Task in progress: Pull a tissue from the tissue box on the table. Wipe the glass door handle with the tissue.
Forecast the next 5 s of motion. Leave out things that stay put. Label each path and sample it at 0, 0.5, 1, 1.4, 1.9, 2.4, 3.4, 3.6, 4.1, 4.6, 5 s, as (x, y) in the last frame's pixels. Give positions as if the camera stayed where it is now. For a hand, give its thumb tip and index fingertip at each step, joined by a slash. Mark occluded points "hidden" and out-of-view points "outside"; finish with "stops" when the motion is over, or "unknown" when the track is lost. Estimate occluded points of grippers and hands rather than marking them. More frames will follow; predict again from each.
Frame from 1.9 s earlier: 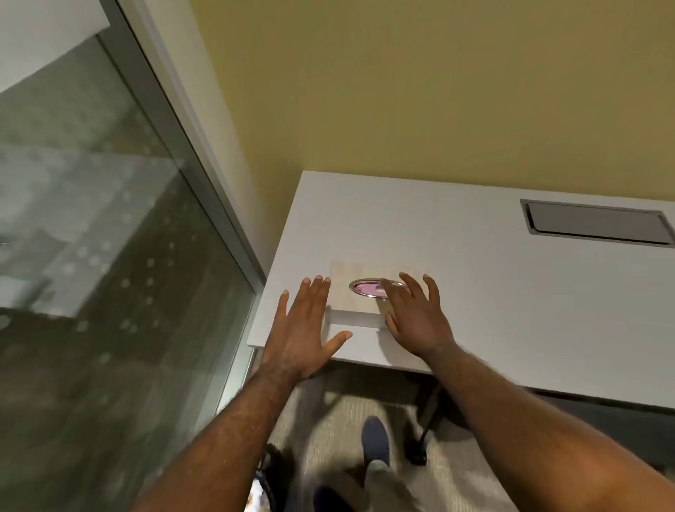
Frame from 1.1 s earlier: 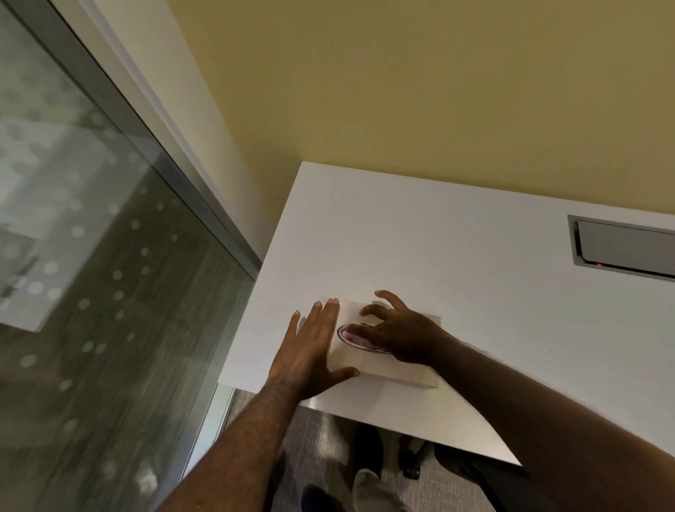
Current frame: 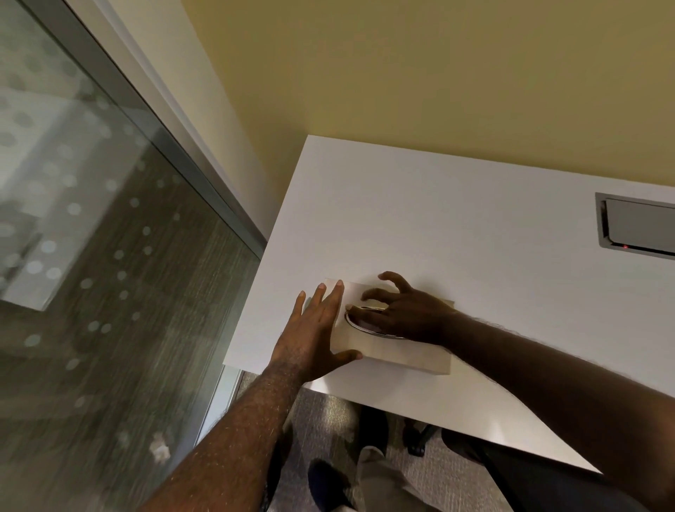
white tissue: hidden hidden hidden hidden hidden (347, 368) outside outside hidden hidden hidden
left hand: (362, 350)/(341, 280) (361, 352)/(336, 280) (361, 352)/(337, 283) (361, 349)/(340, 281) (367, 349)/(348, 287) (362, 369)/(338, 298) outside outside unknown
right hand: (385, 317)/(353, 305) (383, 314)/(350, 303) (392, 313)/(354, 304) (395, 311)/(364, 300) (404, 311)/(369, 296) (369, 339)/(348, 311) outside outside unknown

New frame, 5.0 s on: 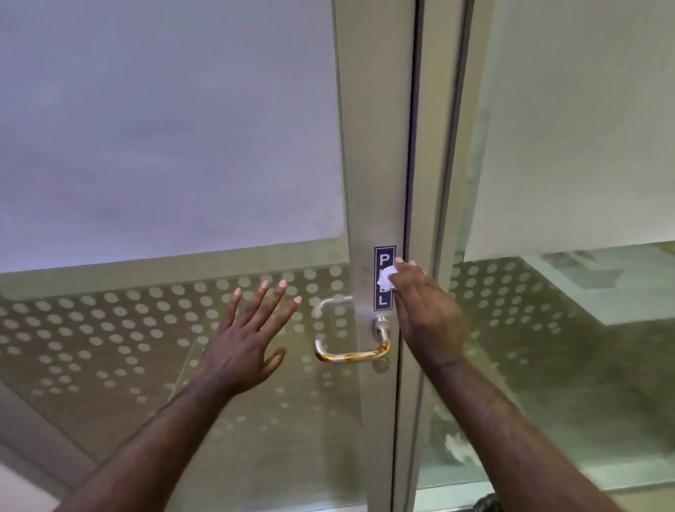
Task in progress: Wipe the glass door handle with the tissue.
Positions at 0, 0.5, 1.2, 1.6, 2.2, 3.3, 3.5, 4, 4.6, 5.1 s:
white tissue: (386, 278) (368, 261) (367, 271) (364, 284) (353, 285) (337, 267) (304, 289) (398, 323) (378, 340) (379, 346)
left hand: (280, 354)/(292, 295) (278, 343)/(292, 296) (278, 339)/(292, 298) (278, 340)/(292, 298) (277, 342)/(291, 299) (278, 344)/(291, 297) (279, 343)/(291, 297) (289, 344)/(291, 295) stops
right hand: (397, 290)/(387, 271) (368, 290)/(366, 256) (311, 296)/(367, 269) (301, 295)/(369, 278) (306, 274)/(366, 277) (345, 293)/(344, 261) (321, 310)/(310, 282) (410, 339)/(401, 315) (385, 349)/(382, 336) (388, 354)/(381, 333)

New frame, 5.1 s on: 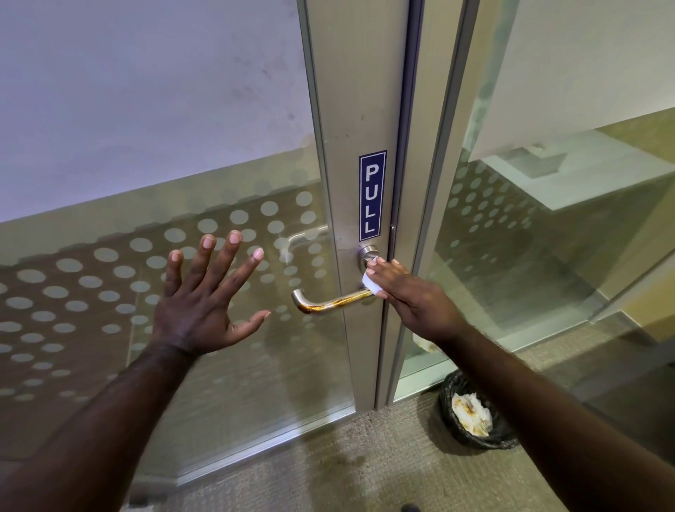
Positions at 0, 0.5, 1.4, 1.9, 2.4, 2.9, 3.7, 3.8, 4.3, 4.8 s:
white tissue: (371, 283) (369, 288) (334, 302) (337, 305) (360, 295) (379, 284) (331, 320) (333, 332) (326, 308) (299, 307)
right hand: (384, 290)/(371, 268) (387, 293)/(371, 277) (332, 303)/(332, 301) (357, 310)/(344, 294) (371, 299)/(361, 279) (382, 297)/(384, 272) (340, 313)/(332, 310) (342, 322)/(336, 319) (340, 327)/(327, 304) (316, 316)/(306, 301)

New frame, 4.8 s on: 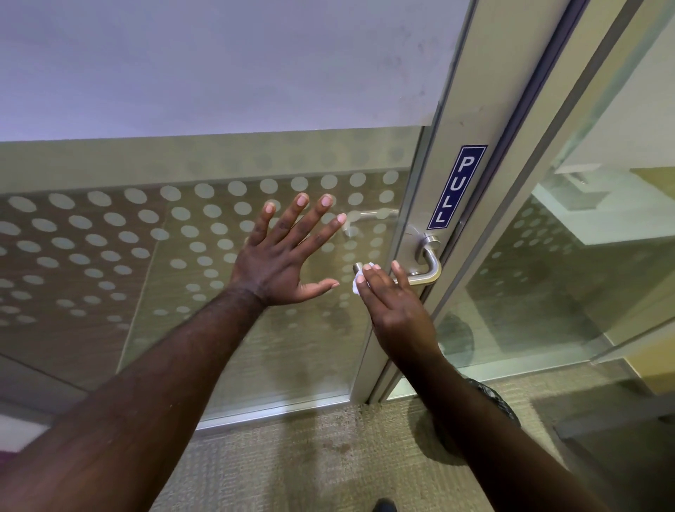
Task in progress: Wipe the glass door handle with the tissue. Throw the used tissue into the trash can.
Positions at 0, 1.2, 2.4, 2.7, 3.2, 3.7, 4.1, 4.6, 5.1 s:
white tissue: (361, 279) hidden (357, 299) (367, 318) (445, 381) (530, 355) (574, 365) (547, 373) (527, 389)
left hand: (337, 276)/(337, 211) (325, 254)/(337, 213) (328, 259)/(336, 211) (329, 262)/(337, 212) (337, 275)/(337, 214) (535, 373)/(537, 314) (582, 351)/(589, 312) (551, 344)/(552, 313) (554, 341)/(550, 308)
right hand: (377, 290)/(367, 275) (342, 285)/(348, 290) (360, 292)/(357, 284) (372, 316)/(365, 307) (450, 378)/(442, 375) (542, 353)/(535, 345) (573, 368)/(575, 357) (552, 388)/(555, 382) (534, 404)/(529, 396)

